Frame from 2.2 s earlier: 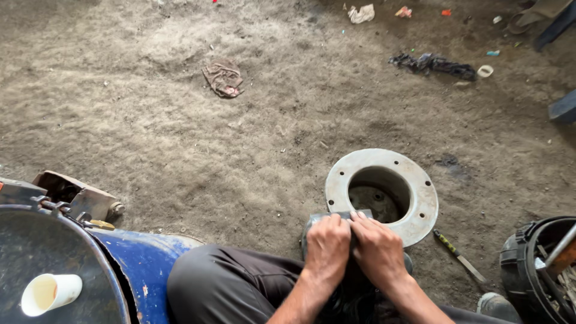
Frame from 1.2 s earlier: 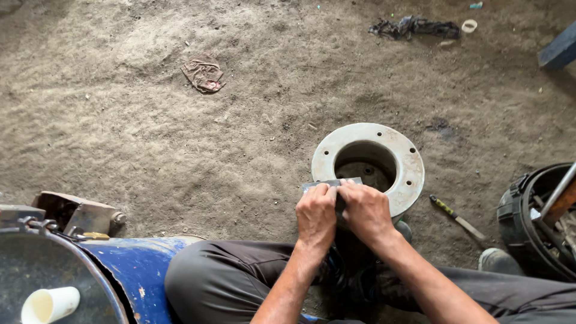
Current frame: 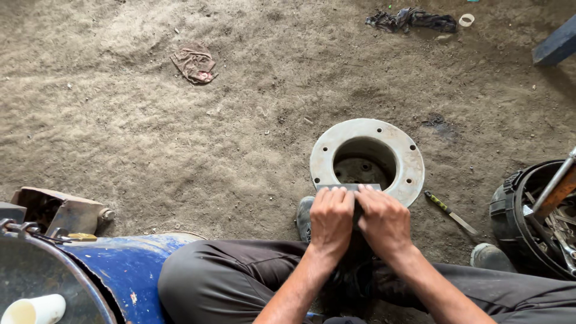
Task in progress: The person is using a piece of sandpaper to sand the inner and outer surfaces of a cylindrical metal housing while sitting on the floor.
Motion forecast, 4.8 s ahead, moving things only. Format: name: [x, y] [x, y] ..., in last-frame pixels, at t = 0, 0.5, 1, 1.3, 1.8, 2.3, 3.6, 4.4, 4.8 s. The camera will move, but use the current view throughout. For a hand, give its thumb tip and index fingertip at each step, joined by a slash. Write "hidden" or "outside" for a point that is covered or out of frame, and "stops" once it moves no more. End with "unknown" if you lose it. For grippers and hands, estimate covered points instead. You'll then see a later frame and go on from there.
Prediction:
dark gray piece of sandpaper: [350, 192] [384, 211] [381, 211] [398, 200] [391, 189] [374, 211] [364, 219] [367, 220] [367, 201]
left hand: [349, 200]/[349, 199] [383, 223]/[382, 219] [379, 226]/[379, 218] [386, 213]/[392, 205] [384, 204]/[388, 201] [368, 225]/[371, 221] [359, 234]/[359, 220] [361, 236]/[363, 220] [362, 212]/[364, 206]
right hand: [363, 207]/[358, 192] [403, 229]/[394, 209] [402, 226]/[387, 210] [417, 216]/[406, 199] [404, 200]/[396, 188] [390, 232]/[380, 212] [377, 244]/[369, 221] [382, 246]/[373, 221] [381, 216]/[372, 198]

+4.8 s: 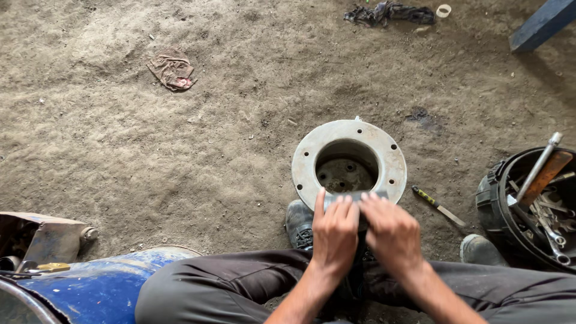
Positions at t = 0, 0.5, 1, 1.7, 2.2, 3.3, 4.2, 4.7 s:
dark gray piece of sandpaper: [356, 200] [360, 197] [358, 192] [364, 205] [373, 193] [393, 164] [375, 179] [368, 159]
left hand: [352, 212]/[353, 206] [354, 205]/[354, 177] [354, 203]/[354, 185] [360, 216]/[360, 200] [364, 210]/[369, 188] [386, 173]/[389, 165] [374, 193]/[375, 178] [367, 200]/[368, 167]
right hand: [371, 214]/[361, 196] [367, 213]/[363, 197] [366, 206]/[361, 191] [374, 230]/[368, 204] [381, 207]/[374, 194] [398, 173]/[393, 159] [388, 191]/[380, 171] [381, 167]/[377, 154]

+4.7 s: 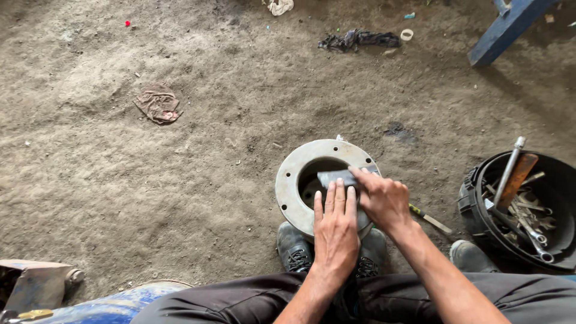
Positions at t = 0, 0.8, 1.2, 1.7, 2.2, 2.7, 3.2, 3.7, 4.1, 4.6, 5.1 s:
dark gray piece of sandpaper: [347, 177] [342, 158] [338, 147] [334, 142] [313, 134] [267, 190] [281, 161] [269, 206] [305, 251] [313, 244] [357, 228]
left hand: [347, 218]/[346, 186] [347, 222]/[336, 210] [349, 223]/[335, 214] [353, 223]/[337, 216] [354, 222]/[338, 215] [354, 226]/[341, 208] [353, 228]/[340, 211] [236, 209]/[252, 206] [250, 187]/[275, 182] [280, 192]/[294, 193] [284, 193]/[294, 194]
right hand: [359, 184]/[355, 172] [354, 162]/[348, 157] [348, 150]/[343, 146] [344, 147]/[341, 146] [326, 135]/[318, 129] [286, 185]/[270, 184] [299, 163]/[285, 159] [285, 197]/[274, 199] [329, 254]/[308, 246] [338, 254]/[317, 238] [375, 243]/[364, 224]

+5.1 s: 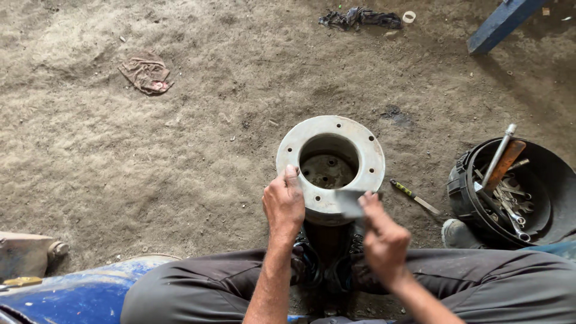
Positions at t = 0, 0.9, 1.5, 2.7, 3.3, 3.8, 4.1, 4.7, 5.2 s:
dark gray piece of sandpaper: [356, 202] [374, 180] [361, 162] [340, 210] [335, 204] [325, 208] [317, 192] [308, 194] [315, 189]
left hand: [288, 165]/[296, 169] [292, 169]/[299, 180] [292, 169]/[297, 180] [347, 224]/[343, 200] [339, 216]/[337, 196] [328, 222]/[327, 205] [316, 202]/[316, 190] [309, 202]/[309, 192] [312, 195]/[314, 187]
right hand: [373, 216]/[363, 198] [378, 190]/[379, 178] [386, 174]/[373, 162] [359, 224]/[349, 204] [352, 221]/[343, 201] [344, 225]/[331, 208] [333, 206]/[321, 192] [322, 207]/[313, 193] [326, 207]/[319, 188]

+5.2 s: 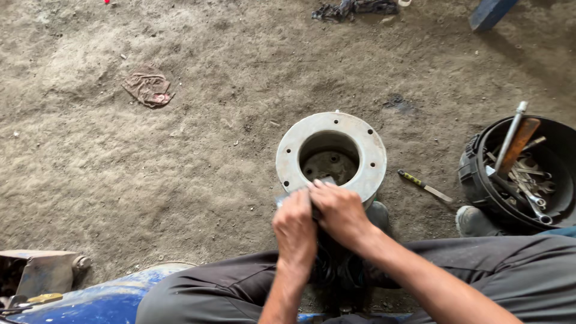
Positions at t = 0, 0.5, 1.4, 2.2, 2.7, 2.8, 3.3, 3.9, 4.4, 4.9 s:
dark gray piece of sandpaper: [308, 193] [323, 196] [347, 181] [361, 195] [357, 176] [358, 189] [360, 167] [354, 185] [342, 187] [323, 194]
left hand: [304, 199]/[305, 191] [319, 205]/[322, 192] [344, 192]/[346, 178] [360, 203]/[360, 190] [356, 185]/[359, 173] [358, 199]/[359, 187] [359, 176]/[362, 170] [355, 193]/[357, 183] [342, 197]/[343, 181] [324, 206]/[323, 195]
right hand: [320, 210]/[312, 191] [338, 214]/[328, 194] [362, 194]/[352, 177] [381, 210]/[367, 187] [375, 190]/[366, 171] [379, 207]/[367, 186] [371, 172]/[366, 167] [369, 196]/[362, 181] [363, 196]/[347, 177] [342, 209]/[327, 189]

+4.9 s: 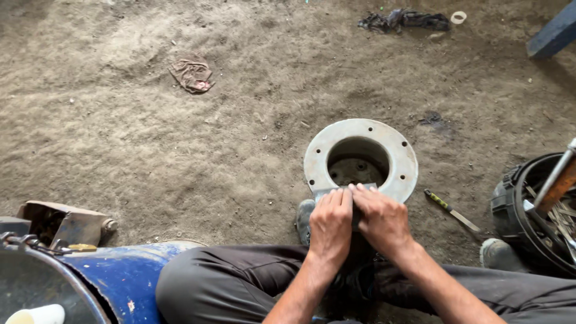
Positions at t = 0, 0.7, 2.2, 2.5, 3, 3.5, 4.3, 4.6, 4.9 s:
dark gray piece of sandpaper: [347, 193] [324, 192] [316, 156] [317, 174] [317, 163] [317, 171] [325, 187] [341, 201] [344, 200]
left hand: [346, 204]/[348, 193] [322, 200]/[325, 195] [312, 153]/[315, 153] [315, 181]/[319, 177] [312, 167]/[315, 161] [313, 176]/[314, 167] [321, 190]/[324, 189] [339, 209]/[340, 205] [341, 209]/[343, 204]
right hand: [364, 210]/[352, 188] [335, 207]/[327, 187] [326, 168]/[322, 152] [321, 194]/[322, 170] [326, 179]/[322, 161] [323, 187]/[319, 165] [335, 205]/[329, 183] [348, 222]/[345, 199] [353, 222]/[348, 197]

